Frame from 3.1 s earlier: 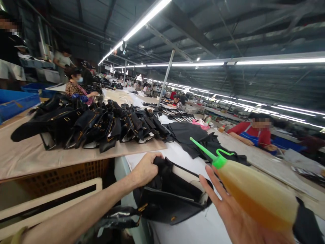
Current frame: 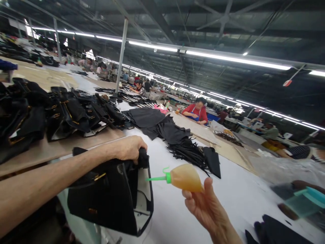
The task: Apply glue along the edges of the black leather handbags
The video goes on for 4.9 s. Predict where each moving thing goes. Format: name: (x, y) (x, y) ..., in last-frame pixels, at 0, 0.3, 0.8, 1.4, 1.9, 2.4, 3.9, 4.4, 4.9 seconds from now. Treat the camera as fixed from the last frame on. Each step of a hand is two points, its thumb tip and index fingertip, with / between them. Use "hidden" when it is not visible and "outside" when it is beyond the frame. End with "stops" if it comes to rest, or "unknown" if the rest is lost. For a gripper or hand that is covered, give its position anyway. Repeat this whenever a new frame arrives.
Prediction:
black leather handbag: (113, 192) (114, 192) (115, 195) (117, 194) (118, 196) (117, 198) (117, 203) stops
glue bottle with green nozzle: (184, 178) (183, 178) (183, 184) (197, 177) (195, 175) (190, 174) (192, 185) (192, 189) (193, 181)
left hand: (136, 163)/(142, 161) (137, 164)/(143, 162) (139, 165)/(144, 163) (141, 164)/(148, 162) (142, 166)/(149, 165) (143, 168)/(148, 167) (145, 173)/(149, 172) (144, 172)/(150, 172) (143, 172)/(150, 172)
right hand: (205, 178)/(187, 177) (195, 177)/(183, 172) (189, 187)/(185, 170) (203, 174)/(197, 161) (200, 173)/(197, 157) (193, 172)/(194, 156) (191, 186)/(193, 165) (189, 194)/(193, 170) (189, 183)/(194, 162)

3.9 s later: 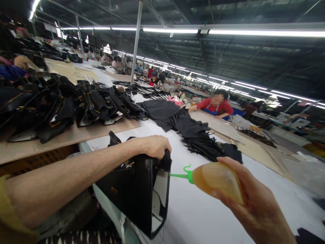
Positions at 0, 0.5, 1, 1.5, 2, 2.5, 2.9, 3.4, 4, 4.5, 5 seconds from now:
black leather handbag: (134, 186) (136, 185) (135, 185) (135, 186) (135, 187) (135, 186) (135, 186) (129, 188) (107, 174) (104, 179) (102, 185)
glue bottle with green nozzle: (215, 182) (215, 186) (216, 177) (215, 189) (219, 193) (214, 197) (215, 211) (210, 208) (202, 191) (193, 192) (194, 201)
left hand: (161, 163)/(164, 162) (160, 162)/(166, 162) (158, 161)/(165, 162) (159, 162)/(164, 162) (157, 161)/(163, 162) (157, 161)/(163, 162) (158, 162)/(163, 162) (148, 162)/(154, 163) (140, 172)/(145, 171) (135, 182)/(143, 178) (135, 184)/(143, 182)
right hand: (214, 183)/(217, 161) (212, 191)/(216, 165) (212, 179)/(218, 157) (210, 188)/(214, 166) (213, 191)/(219, 168) (209, 196)/(213, 174) (209, 210)/(211, 185) (205, 207)/(209, 185) (202, 187)/(204, 174) (192, 189)/(197, 176) (190, 199)/(196, 182)

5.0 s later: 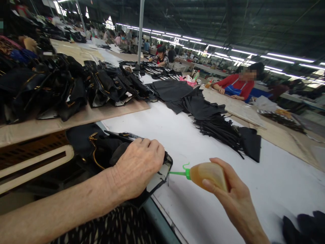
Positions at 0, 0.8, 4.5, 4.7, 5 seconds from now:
black leather handbag: (118, 157) (117, 165) (121, 172) stops
glue bottle with green nozzle: (207, 178) (211, 177) (208, 191) (209, 193) (208, 202)
left hand: (149, 159)/(155, 157) (139, 160)/(150, 156) (135, 177)/(146, 164) stops
right hand: (204, 175)/(210, 161) (210, 174)/(218, 163) (208, 184)/(211, 174) (209, 186)/(213, 177) (208, 194)/(212, 183)

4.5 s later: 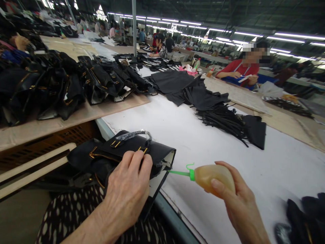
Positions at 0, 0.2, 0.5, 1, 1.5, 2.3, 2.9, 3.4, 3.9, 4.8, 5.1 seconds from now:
black leather handbag: (124, 167) (124, 167) (123, 168) (124, 167) (124, 168) (124, 169) (123, 166) (121, 169) (121, 144) (142, 136) (147, 135)
glue bottle with green nozzle: (213, 180) (214, 182) (214, 190) (214, 188) (212, 203) (213, 206) (216, 189) (253, 182) (286, 175) (192, 104) (189, 108)
left hand: (139, 170)/(149, 157) (139, 171)/(148, 158) (139, 170)/(149, 158) (139, 170)/(149, 157) (139, 170)/(148, 157) (139, 170)/(148, 160) (137, 169)/(148, 157) (129, 162)/(142, 146) (146, 147)/(150, 145) unknown
right hand: (213, 173)/(216, 164) (214, 175)/(218, 166) (214, 183)/(217, 172) (212, 180)/(217, 170) (209, 195)/(214, 181) (209, 200)/(214, 181) (216, 183)/(221, 172) unknown

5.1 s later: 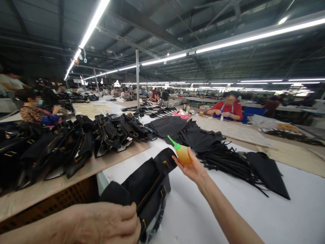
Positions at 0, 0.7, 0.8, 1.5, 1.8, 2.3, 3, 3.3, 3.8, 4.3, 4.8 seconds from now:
black leather handbag: (143, 191) (146, 194) (147, 191) (145, 198) (142, 199) (134, 205) (137, 215) (138, 220) (135, 217) (132, 209) (127, 206)
glue bottle with green nozzle: (183, 155) (208, 176) (212, 177) (212, 185) (211, 184) (198, 182) (214, 201) (204, 210) (193, 183) (187, 171) (180, 164)
left hand: outside/(135, 242) (145, 226)/(152, 182) (160, 205)/(158, 171) (160, 179)/(166, 174) (153, 197)/(159, 198) (180, 231)/(165, 194) (170, 219)/(159, 210) (172, 243)/(160, 214) (150, 194)/(143, 197) (133, 177)/(138, 179) (131, 178)/(134, 189)
right hand: (186, 150)/(181, 149) (213, 169)/(207, 166) (215, 171)/(208, 168) (215, 176)/(206, 172) (215, 177)/(206, 172) (203, 173)/(193, 171) (218, 189)/(198, 187) (209, 195)/(192, 191) (202, 174)/(187, 171) (194, 159)/(181, 161) (187, 153)/(178, 155)

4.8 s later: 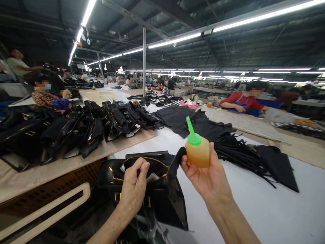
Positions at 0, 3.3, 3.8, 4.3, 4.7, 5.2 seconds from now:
black leather handbag: (145, 186) hidden hidden (160, 185) stops
glue bottle with green nozzle: (198, 151) hidden hidden hidden (234, 166) (228, 165)

